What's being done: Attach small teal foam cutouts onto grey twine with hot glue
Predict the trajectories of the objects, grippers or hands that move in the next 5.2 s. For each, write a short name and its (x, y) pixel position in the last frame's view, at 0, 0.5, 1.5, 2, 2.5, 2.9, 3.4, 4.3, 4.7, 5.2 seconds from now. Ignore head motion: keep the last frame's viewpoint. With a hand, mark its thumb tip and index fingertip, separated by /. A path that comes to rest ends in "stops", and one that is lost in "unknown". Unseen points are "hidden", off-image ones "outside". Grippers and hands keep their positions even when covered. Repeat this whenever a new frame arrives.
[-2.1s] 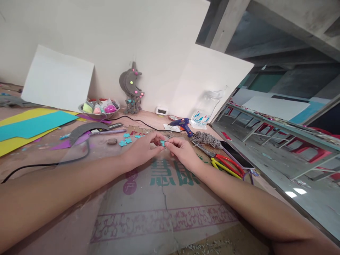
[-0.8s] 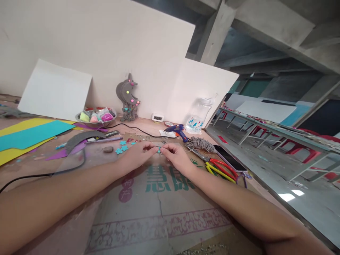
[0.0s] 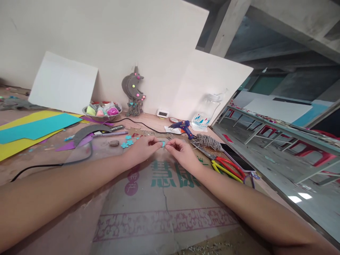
right hand: (166, 146)/(167, 148) (167, 144)/(167, 149) (167, 143)/(168, 148) (167, 143)/(168, 148) (166, 145)/(167, 149) (167, 144)/(168, 148) (165, 145)/(167, 150) (166, 145)/(167, 150) (167, 145)/(170, 138) (167, 142)/(164, 143)

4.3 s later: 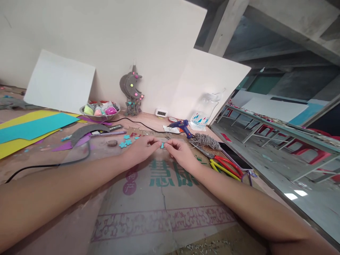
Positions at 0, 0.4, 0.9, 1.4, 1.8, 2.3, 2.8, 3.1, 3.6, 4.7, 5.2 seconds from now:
right hand: (164, 144)/(166, 149) (165, 144)/(168, 137) (165, 142)/(162, 143) (165, 143)/(168, 144) (165, 142)/(165, 144) (161, 147)/(162, 151) (161, 146)/(163, 152) (164, 143)/(164, 151) (163, 143)/(165, 150) (166, 142)/(165, 146) (170, 137)/(166, 146)

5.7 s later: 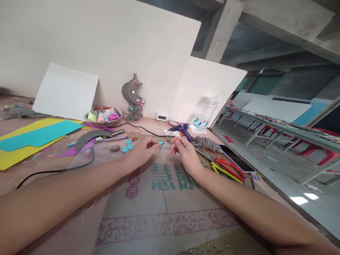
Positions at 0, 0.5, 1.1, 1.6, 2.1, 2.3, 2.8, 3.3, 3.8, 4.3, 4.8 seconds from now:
small teal foam cutout on grey twine: (160, 144) (162, 145) (166, 147) (163, 149) stops
left hand: (159, 145)/(157, 149) (160, 146)/(158, 149) (159, 148)/(160, 151) (161, 150)/(162, 149) (161, 149)/(162, 151) (160, 148)/(162, 149) (163, 150)/(165, 153) (162, 151)/(158, 155) (164, 156)/(159, 156) (161, 148)/(163, 151) (161, 148)/(161, 152)
right hand: (175, 140)/(172, 142) (165, 147)/(163, 149) (167, 145)/(167, 148) (164, 148)/(164, 150) (164, 148)/(165, 150) (165, 146)/(166, 148) (165, 148)/(165, 148) (165, 148)/(165, 148) (164, 148)/(165, 149) stops

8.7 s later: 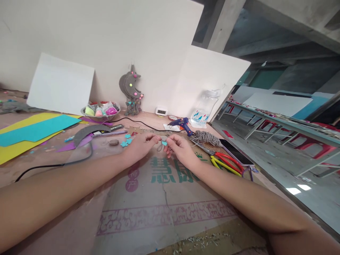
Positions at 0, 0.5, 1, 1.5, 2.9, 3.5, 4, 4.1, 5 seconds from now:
small teal foam cutout on grey twine: (164, 143) (163, 144) (164, 142) (163, 144) (162, 140) (160, 139) stops
blue hot glue gun: (182, 123) (182, 123) (182, 123) (182, 123) (182, 122) (187, 111) (186, 141) (183, 143) (181, 144)
left hand: (160, 137)/(161, 142) (162, 140)/(160, 145) (156, 135)/(156, 141) (161, 138)/(161, 144) (160, 138)/(159, 143) (159, 136)/(157, 141) (155, 134)/(153, 140) stops
right hand: (166, 139)/(168, 144) (165, 139)/(166, 145) (166, 139)/(167, 145) (164, 140)/(166, 146) (182, 131)/(183, 126) (181, 120)/(181, 120) (179, 145)/(179, 146) (177, 147)/(179, 147) (175, 149)/(176, 142)

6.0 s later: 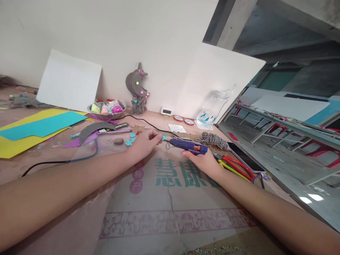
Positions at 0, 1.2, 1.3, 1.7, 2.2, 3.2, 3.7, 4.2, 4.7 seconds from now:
small teal foam cutout on grey twine: (164, 138) (164, 139) (164, 139) (164, 139) (164, 139) (165, 137) (165, 138) (167, 143) (168, 145)
blue hot glue gun: (189, 146) (191, 145) (191, 145) (190, 145) (205, 127) (187, 122) stops
left hand: (162, 135)/(160, 140) (162, 136)/(161, 141) (162, 136)/(161, 141) (162, 136)/(161, 141) (163, 136)/(160, 141) (163, 135)/(160, 141) (163, 134)/(161, 140) (165, 140)/(163, 144) (166, 142)/(163, 146)
right hand: (182, 151)/(182, 144) (183, 148)/(184, 145) (183, 148)/(184, 145) (183, 148)/(183, 144) (197, 128)/(193, 135) (186, 125)/(186, 121) (169, 148)/(168, 143) (173, 142)/(173, 143) (173, 142)/(173, 144)

